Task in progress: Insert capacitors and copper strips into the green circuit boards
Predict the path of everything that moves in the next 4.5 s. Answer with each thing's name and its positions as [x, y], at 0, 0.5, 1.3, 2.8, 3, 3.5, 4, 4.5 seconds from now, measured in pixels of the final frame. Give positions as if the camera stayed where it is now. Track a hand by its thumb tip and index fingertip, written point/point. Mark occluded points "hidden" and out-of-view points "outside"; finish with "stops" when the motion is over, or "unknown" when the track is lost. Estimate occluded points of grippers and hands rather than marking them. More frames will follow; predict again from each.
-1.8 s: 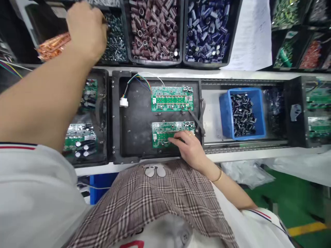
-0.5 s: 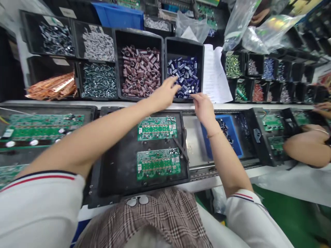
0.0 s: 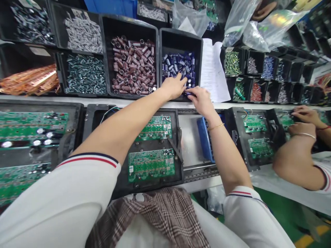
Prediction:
handful of blue capacitors: [181, 80] [170, 100] [140, 156] [152, 151] [154, 153] [154, 162] [152, 162] [155, 162]
right hand: [189, 97]/[185, 92] [167, 128]/[166, 127] [167, 144]/[166, 141] [166, 140]/[161, 134] [164, 149]/[159, 141] [173, 130]/[172, 129] [172, 130]/[172, 129] [167, 145]/[168, 140]

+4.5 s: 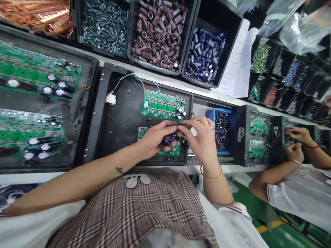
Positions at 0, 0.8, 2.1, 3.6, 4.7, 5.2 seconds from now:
handful of blue capacitors: [169, 138] [160, 147] [161, 174] [162, 178] [204, 99] hidden
left hand: [178, 128]/[178, 126] [169, 134]/[169, 137] [171, 157]/[171, 169] [174, 168]/[179, 171] [216, 78]/[210, 95] [185, 52]/[182, 43]
right hand: [183, 124]/[183, 120] [187, 120]/[186, 119] [175, 161]/[172, 151] [186, 154]/[181, 150] [196, 162]/[198, 159] [190, 160]/[188, 155]

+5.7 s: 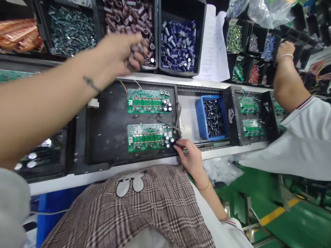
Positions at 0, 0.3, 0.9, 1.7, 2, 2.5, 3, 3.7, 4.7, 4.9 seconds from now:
handful of brown capacitors: [136, 101] [136, 147] [137, 150] [126, 136] [130, 139] [124, 140] [120, 140] [118, 141] [131, 164] [134, 180]
right hand: [177, 147]/[176, 146] [174, 150]/[170, 147] [144, 135]/[138, 129] [150, 112]/[145, 110] [136, 122]/[131, 119] [138, 109]/[137, 109] [130, 116]/[123, 110] [125, 108]/[127, 107] [148, 143]/[146, 139] [155, 150]/[154, 147]

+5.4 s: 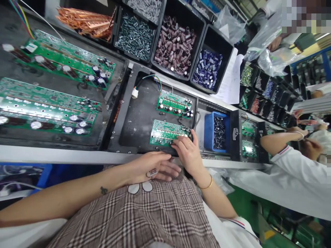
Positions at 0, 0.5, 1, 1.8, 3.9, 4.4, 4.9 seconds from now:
black tray with two green circuit boards: [157, 114] [157, 114] [157, 114] [157, 114] hidden [40, 59] [40, 59]
black tray with two green circuit boards: [247, 138] [247, 138] [247, 138] [247, 138] [247, 138] [247, 137] [209, 129]
handful of brown capacitors: [154, 172] [160, 167] [156, 159] hidden hidden hidden hidden
left hand: [173, 155]/[174, 163] [164, 153]/[166, 161] [158, 151]/[164, 163] [160, 164]/[163, 172] unknown
right hand: [174, 146]/[172, 143] [169, 147]/[166, 143] [167, 145]/[163, 141] [156, 143]/[153, 141] [128, 123]/[140, 90] [232, 141]/[236, 142] [176, 136]/[181, 134]

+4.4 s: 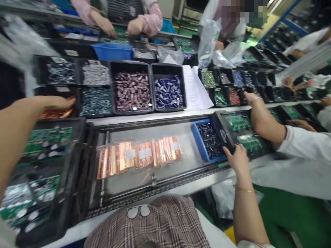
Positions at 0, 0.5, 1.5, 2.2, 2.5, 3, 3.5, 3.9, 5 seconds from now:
black tray with two green circuit boards: [242, 134] [189, 149] [134, 158] stops
bunch of copper strips: hidden [66, 100] [106, 130] [126, 165] [119, 164] [119, 158] [136, 183] [118, 164] [115, 170]
right hand: [225, 147]/[231, 145] [155, 173]/[162, 166] [115, 168]/[116, 163] [146, 135]/[143, 136] [146, 135]/[143, 136] [133, 152]/[130, 152] [142, 141]/[138, 141] [143, 143]/[138, 144] [146, 172]/[138, 170]

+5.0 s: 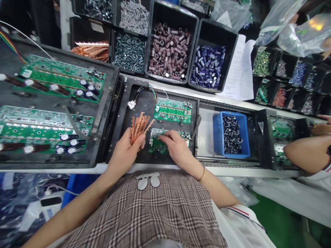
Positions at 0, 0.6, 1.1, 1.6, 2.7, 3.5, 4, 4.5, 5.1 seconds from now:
bunch of copper strips: [140, 129] [142, 135] [98, 39] hidden hidden hidden hidden hidden hidden
handful of blue capacitors: hidden hidden hidden [204, 73] [212, 60] [181, 132] [179, 134] stops
left hand: [146, 137]/[143, 132] [151, 145]/[149, 142] [88, 8]/[87, 38] [213, 90]/[215, 81] [226, 52]/[221, 54] [187, 120]/[186, 123] [182, 120]/[184, 125] [181, 126]/[187, 127] [181, 120]/[183, 130]
right hand: [166, 141]/[158, 137] [158, 144]/[156, 137] [189, 140]/[187, 139] [178, 150]/[170, 145] [221, 92]/[217, 82] [188, 112]/[187, 111] [187, 123]/[184, 119] [189, 118]/[186, 116] [188, 121]/[184, 113]

